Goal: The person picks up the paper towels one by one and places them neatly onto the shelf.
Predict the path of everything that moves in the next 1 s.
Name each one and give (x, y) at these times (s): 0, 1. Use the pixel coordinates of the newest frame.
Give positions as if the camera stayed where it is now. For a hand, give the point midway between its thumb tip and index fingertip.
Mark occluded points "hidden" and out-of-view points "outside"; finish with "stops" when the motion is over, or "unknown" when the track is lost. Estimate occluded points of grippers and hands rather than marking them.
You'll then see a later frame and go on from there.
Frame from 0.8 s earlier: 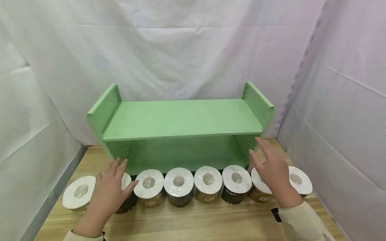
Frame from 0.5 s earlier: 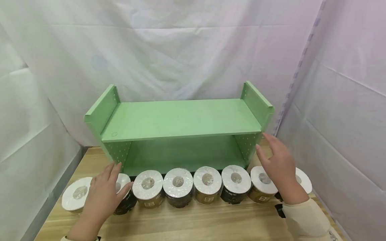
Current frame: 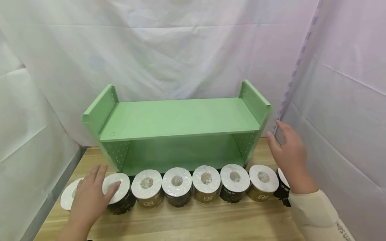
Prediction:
left hand: (110, 175) (85, 180)
right hand: (275, 127) (275, 108)

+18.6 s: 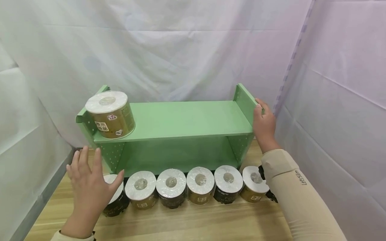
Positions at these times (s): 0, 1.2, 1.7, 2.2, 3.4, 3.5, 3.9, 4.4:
left hand: (107, 162) (94, 186) (101, 194) (103, 196) (102, 197) stops

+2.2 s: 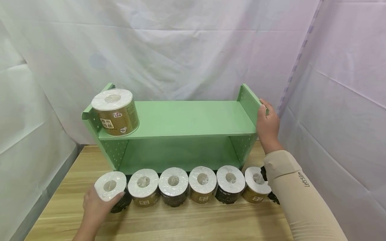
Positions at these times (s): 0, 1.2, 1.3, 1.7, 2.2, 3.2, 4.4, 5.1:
black-wrapped paper roll: (113, 191) (113, 191) (113, 191) (113, 191) (112, 192) (107, 191) (100, 184) (101, 181)
left hand: (107, 192) (106, 193) (106, 193) (106, 193) (104, 193) (99, 191) (91, 185) (91, 182)

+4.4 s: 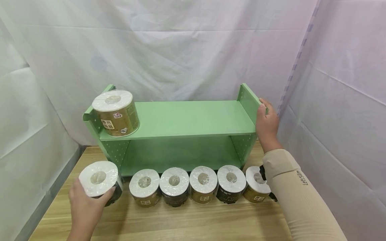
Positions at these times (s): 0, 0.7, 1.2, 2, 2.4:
black-wrapped paper roll: (101, 183) (102, 180) (107, 175) (117, 168) (121, 163)
left hand: (93, 184) (92, 182) (96, 178) (105, 169) (110, 164)

